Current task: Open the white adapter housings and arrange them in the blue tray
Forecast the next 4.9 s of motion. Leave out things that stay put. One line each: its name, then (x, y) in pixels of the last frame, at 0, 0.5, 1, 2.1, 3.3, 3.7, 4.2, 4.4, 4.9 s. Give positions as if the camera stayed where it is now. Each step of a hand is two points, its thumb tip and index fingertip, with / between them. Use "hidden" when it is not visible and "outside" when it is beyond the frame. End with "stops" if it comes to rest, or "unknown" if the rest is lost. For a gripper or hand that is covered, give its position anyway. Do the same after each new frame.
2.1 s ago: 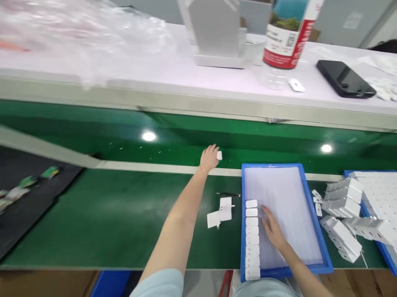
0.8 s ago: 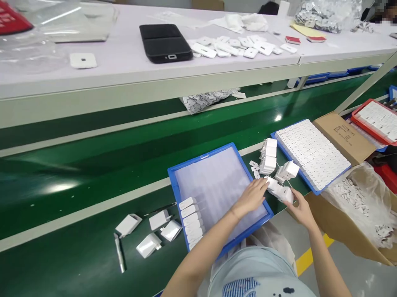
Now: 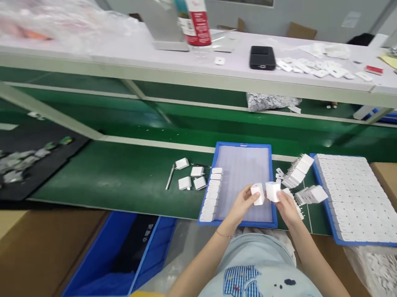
small bunch of white adapters: (265, 192) (237, 188) (227, 198) (217, 174) (217, 170) stops
row of white adapters: (294, 205) (294, 205) (294, 205) (294, 205) (293, 210) (291, 209) (287, 211) (290, 211) (252, 174)
left hand: (260, 192)/(260, 188) (238, 198)/(237, 183) (225, 204)/(226, 190) (206, 187)/(210, 184) (291, 199)/(289, 193) (291, 195)/(289, 193) (290, 199)/(289, 199) (290, 201)/(290, 197) (245, 170)/(251, 160)
right hand: (276, 192)/(267, 188) (240, 198)/(241, 180) unknown

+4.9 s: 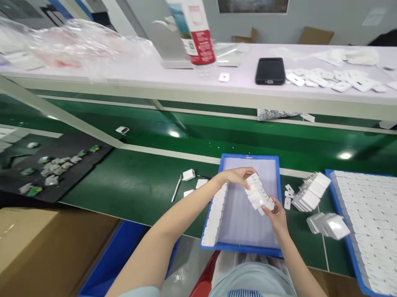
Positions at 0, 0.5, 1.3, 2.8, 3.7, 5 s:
row of white adapters: (259, 194) (226, 157) (223, 166) (223, 171) (225, 168) (225, 168)
left hand: (250, 191)/(257, 178) (218, 153)/(229, 149) unknown
right hand: (262, 206)/(267, 198) (226, 166)/(235, 165) (220, 160)/(233, 156) (223, 158)/(228, 157) (229, 236)/(224, 228) (338, 225)/(324, 218)

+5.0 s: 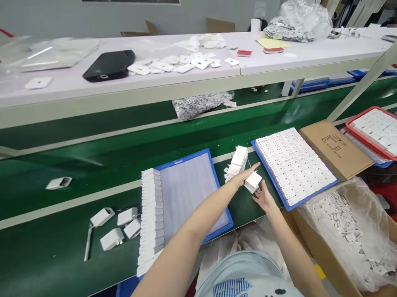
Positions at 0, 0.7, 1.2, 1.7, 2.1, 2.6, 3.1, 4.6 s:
row of white adapters: (252, 182) (254, 209) (176, 214) (164, 213) (169, 212) (172, 212) (167, 208) (167, 208)
left hand: (258, 168)/(258, 173) (252, 188)/(256, 192) (162, 199)/(172, 191) (154, 205)/(165, 198) (152, 208)/(165, 200) (168, 237)/(171, 230) (150, 272)/(135, 258) (167, 240)/(135, 244)
right hand: (261, 179)/(255, 180) (259, 205)/(255, 191) (169, 221)/(179, 190) (167, 235)/(170, 198) (170, 229)/(176, 201) (180, 220)/(182, 218) (161, 235)/(163, 229) (163, 239)/(164, 232)

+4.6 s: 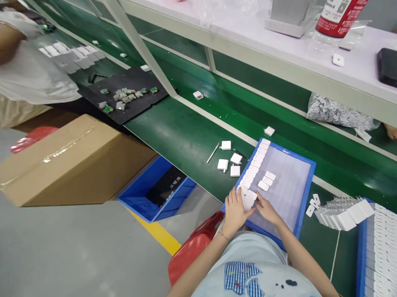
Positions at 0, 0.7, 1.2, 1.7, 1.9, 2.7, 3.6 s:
white adapter housing: (269, 131) (275, 133) (230, 155) (232, 161) stops
row of white adapters: (267, 181) (267, 181) (267, 181) (267, 181) (266, 181) (254, 190) (248, 197)
left hand: (253, 207)/(240, 188) (258, 202)/(260, 195) (260, 194)/(265, 188) (260, 196)/(258, 186) (265, 188)/(262, 183) (247, 202)/(246, 191) (245, 221)/(232, 197)
right hand: (251, 202)/(251, 196) (271, 130)/(272, 128) (244, 145)/(245, 141) (274, 175)/(268, 168) (273, 186)/(262, 178) (256, 191)/(256, 180) (257, 177)/(259, 173)

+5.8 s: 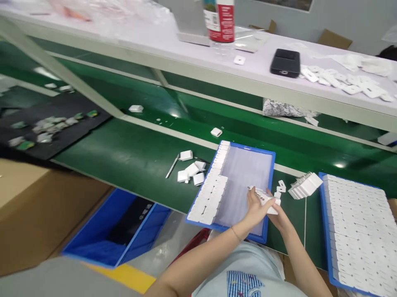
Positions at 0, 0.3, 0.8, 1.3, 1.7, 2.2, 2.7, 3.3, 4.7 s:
row of white adapters: (264, 200) (239, 199) (237, 194) (240, 188) (241, 185) (244, 185) (233, 160) (229, 163) (226, 165)
right hand: (271, 202)/(265, 191) (240, 190)/(237, 192) (242, 185)/(242, 182) (244, 170)/(244, 169) (246, 167)/(247, 166) (248, 171)/(248, 169) (238, 148)/(238, 147) (233, 151)/(234, 150) (201, 169)/(190, 154)

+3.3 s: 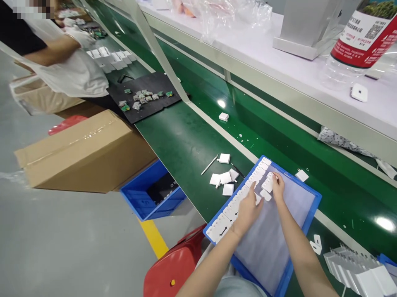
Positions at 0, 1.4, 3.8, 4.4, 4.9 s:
row of white adapters: (355, 278) (355, 278) (280, 252) (254, 240) (260, 232)
left hand: (259, 198)/(251, 182) (240, 190)/(239, 182) unknown
right hand: (274, 174)/(274, 172) (240, 191)/(238, 174) (288, 252)/(273, 245) (263, 224)/(258, 226) (272, 211)/(270, 207)

